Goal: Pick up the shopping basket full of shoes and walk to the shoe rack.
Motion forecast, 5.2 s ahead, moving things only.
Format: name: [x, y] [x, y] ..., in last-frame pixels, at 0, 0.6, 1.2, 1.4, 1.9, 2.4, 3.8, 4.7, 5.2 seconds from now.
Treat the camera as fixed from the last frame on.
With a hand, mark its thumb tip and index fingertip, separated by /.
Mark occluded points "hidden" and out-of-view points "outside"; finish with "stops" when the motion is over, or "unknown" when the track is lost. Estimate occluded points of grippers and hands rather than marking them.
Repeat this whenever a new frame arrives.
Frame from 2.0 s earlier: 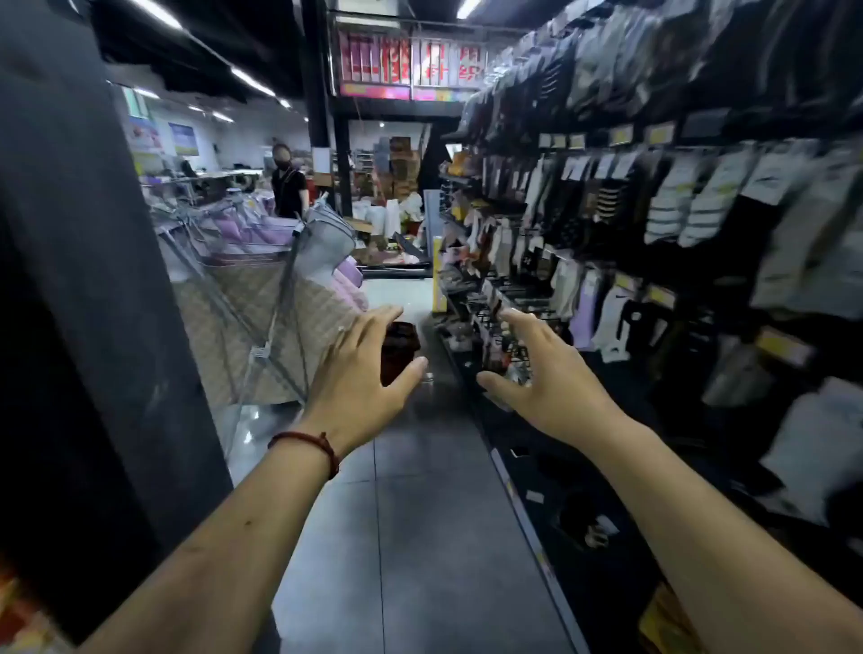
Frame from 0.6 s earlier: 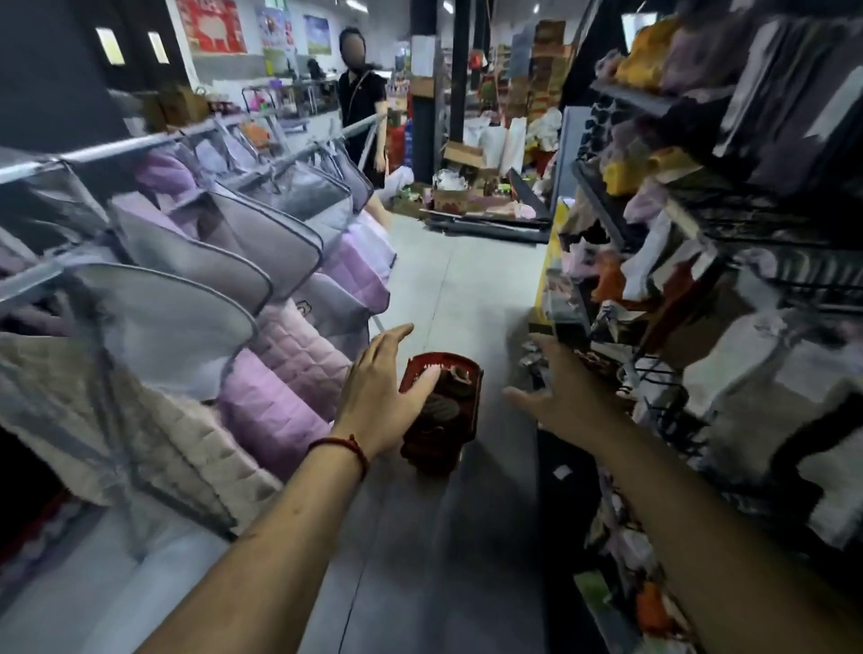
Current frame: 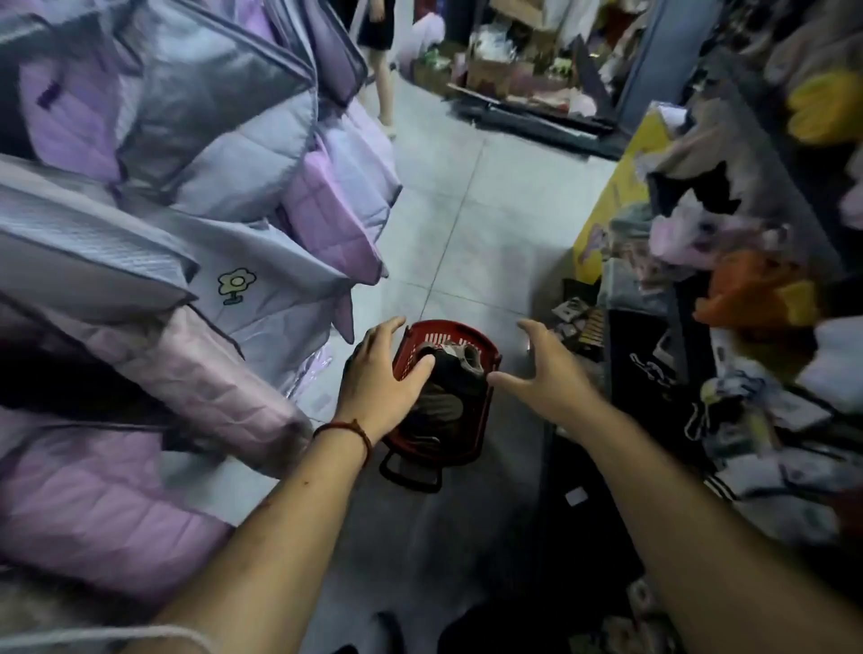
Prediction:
red shopping basket: [442, 394] [442, 394] [433, 401] [424, 400] [418, 399] [433, 355] [234, 634] hidden hidden
black slipper: hidden [441, 334] [443, 371] [438, 374] [431, 374] [446, 325] [228, 617] hidden hidden
black slipper: hidden [430, 385] [417, 424] [402, 421] [380, 411] [370, 358] outside hidden hidden
white clog with charms: hidden hidden [429, 344] [432, 343] [437, 344] [469, 288] [198, 545] hidden hidden
white clog with charms: hidden [462, 323] [462, 352] [461, 356] [462, 368] [493, 325] [290, 533] hidden hidden
left hand: [430, 357]/[402, 318] [410, 364]/[389, 366] [409, 447]/[391, 462] [386, 437]/[368, 444] [360, 417]/[360, 409] [346, 362]/[342, 353] outside unknown
right hand: [488, 376]/[519, 321] [461, 315]/[464, 294] [462, 346]/[466, 327] [467, 348]/[473, 331] [477, 353]/[481, 352] [516, 305]/[528, 306] [277, 457]/[287, 443] unknown

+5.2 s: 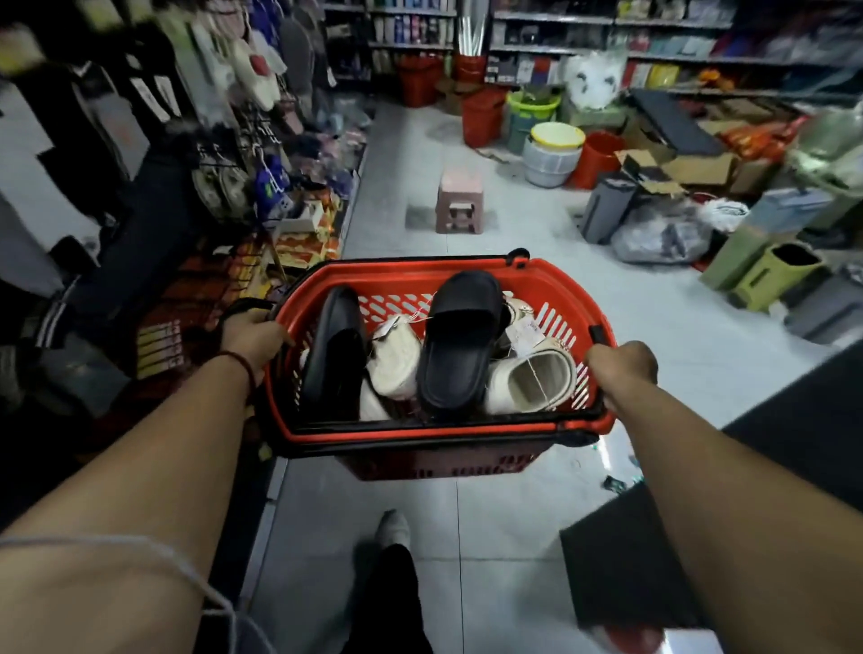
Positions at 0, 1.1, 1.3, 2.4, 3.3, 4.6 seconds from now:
red shopping basket: [438, 361] [467, 119] [464, 108] [416, 75] [403, 93] [414, 222]
black slipper: [458, 340] [476, 103] [473, 95] [419, 67] [400, 87] [409, 219]
black slipper: [332, 355] [424, 106] [426, 96] [402, 78] [428, 97] [442, 224]
white clog with charms: [516, 318] [500, 84] [494, 76] [421, 48] [380, 74] [390, 214]
white clog with charms: [531, 378] [511, 124] [504, 112] [437, 69] [395, 76] [399, 204]
left hand: [293, 343]/[291, 311] [406, 107]/[403, 103] [411, 97]/[406, 95] [390, 81]/[388, 88] [432, 101]/[432, 108] [447, 226]/[452, 234]
right hand: [595, 357]/[601, 361] [535, 99]/[538, 106] [524, 87]/[527, 93] [443, 52]/[444, 55] [378, 74]/[375, 78] [378, 212]/[372, 216]

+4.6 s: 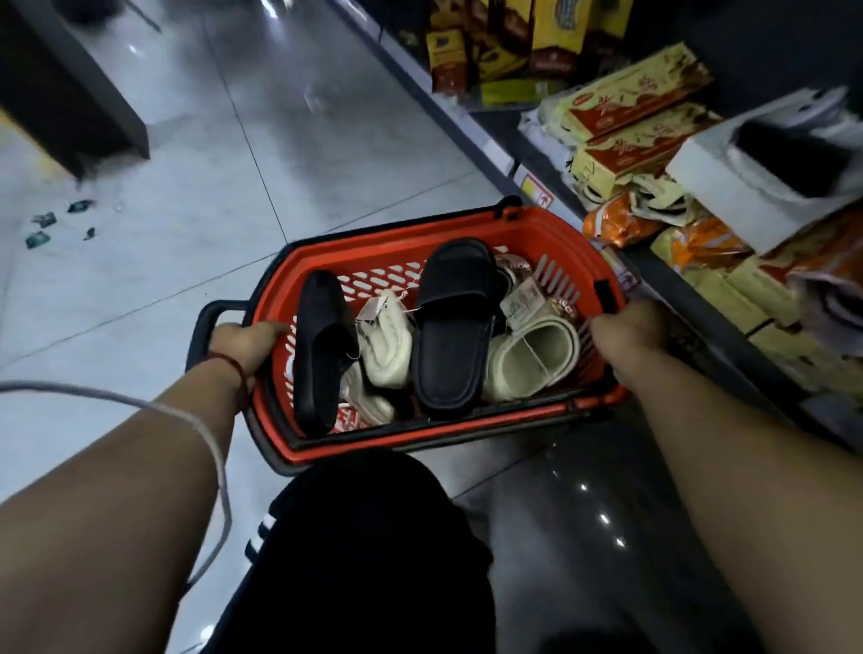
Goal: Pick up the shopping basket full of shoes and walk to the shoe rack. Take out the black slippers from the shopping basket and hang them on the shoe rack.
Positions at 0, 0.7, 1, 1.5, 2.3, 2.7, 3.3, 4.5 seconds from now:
black slipper: [453, 326] [452, 329] [452, 326] [442, 288] [434, 257] [438, 235] [365, 239] [339, 255]
black slipper: [321, 351] [323, 350] [323, 348] [310, 293] [358, 285] [435, 303] [449, 282] [414, 291]
white clog with charms: [512, 276] hidden hidden hidden hidden hidden hidden [436, 408]
white clog with charms: [534, 353] [510, 381] stops
left hand: [292, 331]/[279, 336] [335, 352]/[296, 318] [316, 344]/[302, 325] [291, 306]/[288, 276] [365, 283]/[353, 260] [416, 272]/[413, 240] [396, 280]/[401, 248] [366, 289]/[379, 257]
right hand: [595, 323]/[606, 320] [474, 305]/[505, 285] [446, 317]/[484, 294] [456, 273]/[466, 255] [444, 241]/[461, 232] [450, 221]/[466, 228] [512, 233]/[492, 222] [602, 205]/[579, 184]

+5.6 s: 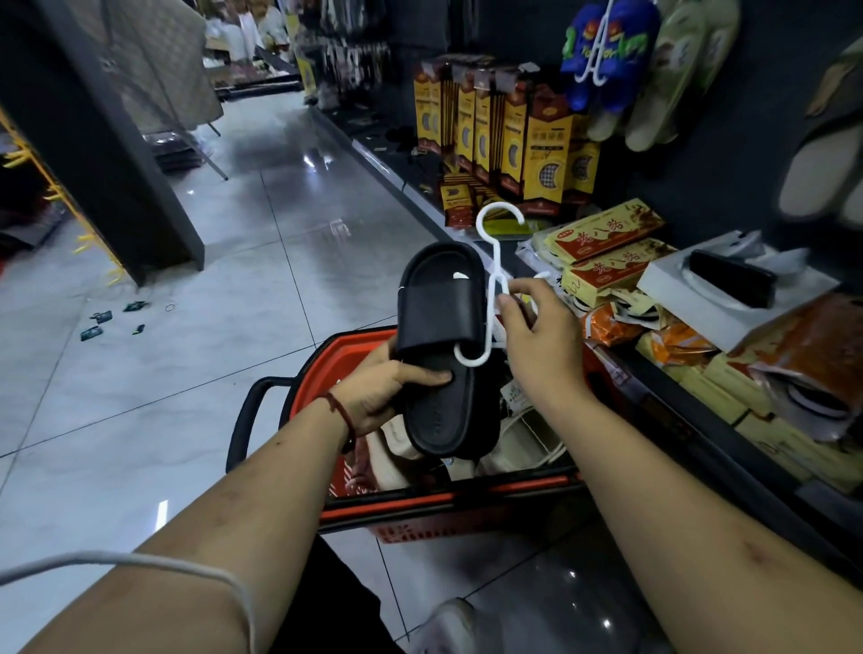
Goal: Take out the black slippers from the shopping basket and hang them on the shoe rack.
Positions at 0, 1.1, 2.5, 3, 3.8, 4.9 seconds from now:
black slipper: [440, 345] [392, 368] [350, 401] [343, 409] [354, 402] [410, 401]
black slipper: [483, 398] [452, 392] [452, 388] [453, 316] [456, 343] [521, 374]
white plastic shoe hanger: [495, 286] [444, 308] [368, 329] [362, 336] [377, 316] [463, 336]
left hand: [448, 386]/[449, 347] [420, 329]/[361, 296] [353, 299]/[348, 308] [349, 300]/[346, 319] [365, 261]/[363, 293] [463, 292]/[453, 297]
right hand: [505, 295]/[502, 292] [455, 322]/[450, 317] [448, 396]/[455, 382] [468, 352]/[482, 324] [489, 406]/[483, 361] [484, 355]/[498, 329]

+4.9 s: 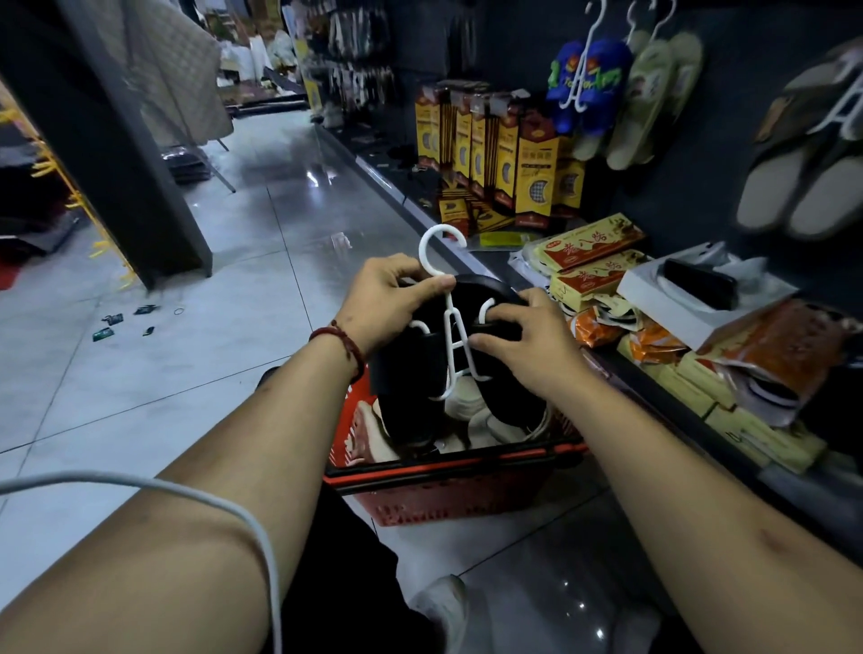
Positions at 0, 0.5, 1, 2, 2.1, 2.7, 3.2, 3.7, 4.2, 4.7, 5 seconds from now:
black slipper: [407, 371] [460, 353] [598, 280] outside hidden hidden hidden hidden outside hidden hidden
black slipper: [502, 353] [554, 338] [761, 293] hidden hidden hidden hidden hidden hidden hidden hidden
white plastic shoe hanger: [452, 317] [504, 304] [684, 219] hidden hidden hidden hidden hidden hidden hidden hidden
left hand: [452, 280]/[444, 284] [484, 257]/[487, 263] [664, 144]/[656, 165] unknown
right hand: [470, 335]/[483, 315] [535, 296]/[545, 309] [692, 198]/[703, 178] unknown

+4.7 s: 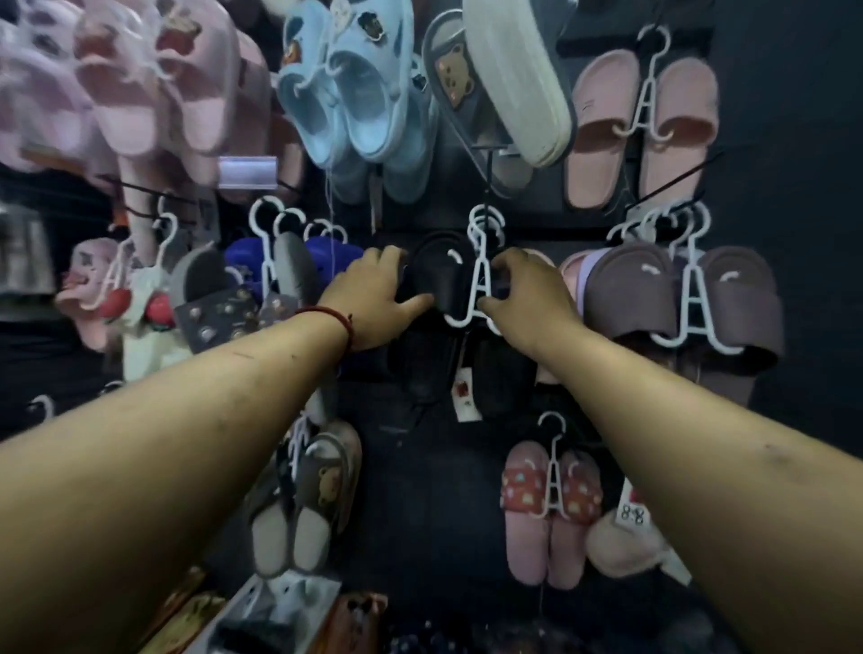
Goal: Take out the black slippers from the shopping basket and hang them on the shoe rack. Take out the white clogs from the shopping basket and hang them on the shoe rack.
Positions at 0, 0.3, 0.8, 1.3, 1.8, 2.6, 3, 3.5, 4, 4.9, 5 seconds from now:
black slipper: [506, 344] [506, 326] hidden hidden hidden hidden hidden hidden hidden hidden hidden
left hand: [432, 298]/[402, 258] [325, 439]/[310, 365] outside unknown
right hand: [479, 299]/[494, 268] [390, 401]/[408, 337] outside outside outside outside outside outside outside outside outside

